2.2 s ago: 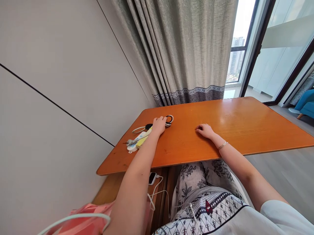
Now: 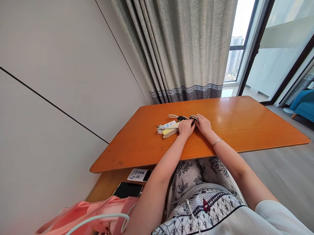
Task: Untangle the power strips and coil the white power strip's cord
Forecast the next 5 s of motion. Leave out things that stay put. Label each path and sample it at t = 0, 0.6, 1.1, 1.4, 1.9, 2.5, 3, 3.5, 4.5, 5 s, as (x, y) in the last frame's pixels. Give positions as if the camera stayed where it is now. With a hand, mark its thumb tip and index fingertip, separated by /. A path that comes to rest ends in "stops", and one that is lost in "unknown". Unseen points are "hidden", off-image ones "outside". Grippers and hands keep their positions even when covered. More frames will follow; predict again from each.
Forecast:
yellow power strip with black cord: (170, 133) (167, 133) (168, 133) (168, 133) (169, 133) (169, 133) (168, 132) (166, 130) (164, 118) (179, 125)
left hand: (194, 123)/(194, 121) (193, 123)/(194, 121) (192, 121)/(193, 120) (190, 120)/(191, 119) (188, 122)/(191, 120) (197, 125)/(194, 121) (189, 124)/(190, 124) (184, 118)/(186, 117) (146, 99)/(146, 102) (169, 104)/(167, 106)
right hand: (197, 121)/(195, 115) (197, 121)/(196, 115) (196, 119)/(198, 116) (198, 116)/(200, 116) (201, 117)/(203, 112) (203, 116)/(198, 116) (213, 111)/(210, 109) (205, 115)/(205, 110) (229, 111)/(229, 107) (219, 111)/(227, 106)

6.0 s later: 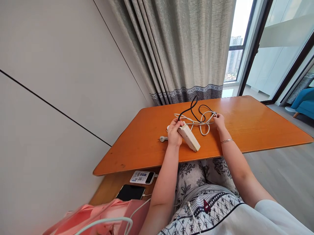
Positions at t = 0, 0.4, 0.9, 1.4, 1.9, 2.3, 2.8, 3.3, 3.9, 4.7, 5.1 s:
yellow power strip with black cord: (189, 137) (191, 140) (189, 145) (181, 139) (188, 141) (189, 146) (188, 147) (192, 146) (193, 145) (185, 138) (186, 143)
left hand: (180, 120)/(180, 120) (184, 118)/(187, 120) (185, 117)/(187, 119) (176, 110)/(178, 111) (189, 111)/(189, 114) (182, 106)/(184, 118) (183, 106)/(186, 122) (171, 107)/(174, 120) (165, 104)/(171, 120) (163, 107)/(174, 119) (182, 114)/(185, 124)
right hand: (212, 116)/(212, 117) (205, 116)/(205, 110) (195, 119)/(192, 116) (192, 129)/(192, 128) (191, 125)/(187, 125) (194, 110)/(187, 106) (193, 108)/(191, 111) (205, 113)/(203, 118) (202, 102)/(198, 102) (197, 134)/(190, 129) (186, 129)/(184, 126)

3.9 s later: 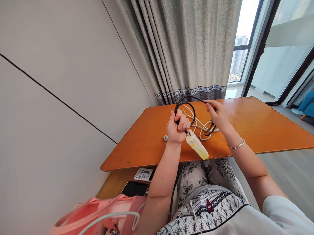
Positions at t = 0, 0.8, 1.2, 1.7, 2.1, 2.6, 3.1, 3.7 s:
yellow power strip with black cord: (197, 145) (189, 139) (190, 143) (190, 144) (190, 144) (195, 151) (188, 138) (196, 154)
left hand: (170, 105)/(176, 121) (169, 108)/(179, 119) (187, 115)/(189, 124) (185, 106)/(187, 123) (181, 107)/(184, 122) (168, 108)/(172, 122) (168, 106)/(175, 120) (200, 116)/(197, 132)
right hand: (207, 104)/(202, 103) (201, 135)/(193, 129) (191, 130)/(189, 127) (194, 113)/(189, 109) (195, 112)/(189, 111) (203, 112)/(197, 110) (199, 128)/(196, 122) (191, 125)/(196, 119)

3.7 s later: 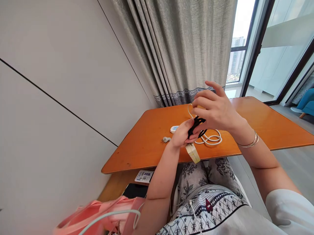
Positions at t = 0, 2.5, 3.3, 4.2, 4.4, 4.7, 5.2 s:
yellow power strip with black cord: (193, 153) (201, 122) (204, 128) (211, 119) (211, 119) (220, 110) (232, 109)
right hand: (187, 125)/(193, 119) (204, 126)/(202, 119) (204, 126)/(204, 121) (213, 115)/(215, 114) (212, 116)/(214, 114) (220, 107)/(224, 106) (230, 106)/(236, 105)

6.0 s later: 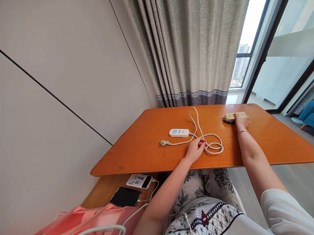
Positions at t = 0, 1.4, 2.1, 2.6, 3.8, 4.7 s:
white power strip with white cord: (179, 133) (180, 135) (167, 138) (154, 141) (178, 150) (192, 152)
left hand: (205, 143)/(205, 143) (197, 145)/(202, 139) (178, 127)/(180, 128) (143, 119)/(144, 123) (166, 121)/(160, 128) (184, 136)/(187, 138)
right hand: (234, 114)/(246, 117) (212, 145)/(207, 139) (258, 138)/(259, 139) (291, 140)/(292, 143) (228, 164)/(215, 163) (200, 163)/(196, 150)

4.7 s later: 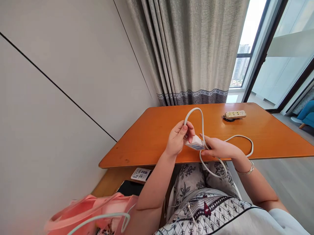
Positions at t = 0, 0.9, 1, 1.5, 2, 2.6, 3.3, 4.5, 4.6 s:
white power strip with white cord: (195, 143) (196, 158) (195, 158) (205, 166) (199, 148) (200, 152) (208, 175) (202, 159) (201, 157)
left hand: (188, 125)/(191, 129) (204, 133)/(207, 141) (202, 132)/(204, 142) (184, 122)/(182, 137) (165, 116)/(171, 132) (185, 130)/(183, 141) (197, 137)/(201, 147) (170, 124)/(173, 137) (178, 128)/(180, 139)
right hand: (202, 154)/(197, 143) (210, 140)/(208, 129) (215, 134)/(212, 127) (208, 142)/(203, 131) (226, 139)/(223, 133) (212, 153)/(204, 152) (205, 140)/(200, 127) (209, 142)/(202, 136) (207, 145)/(199, 139)

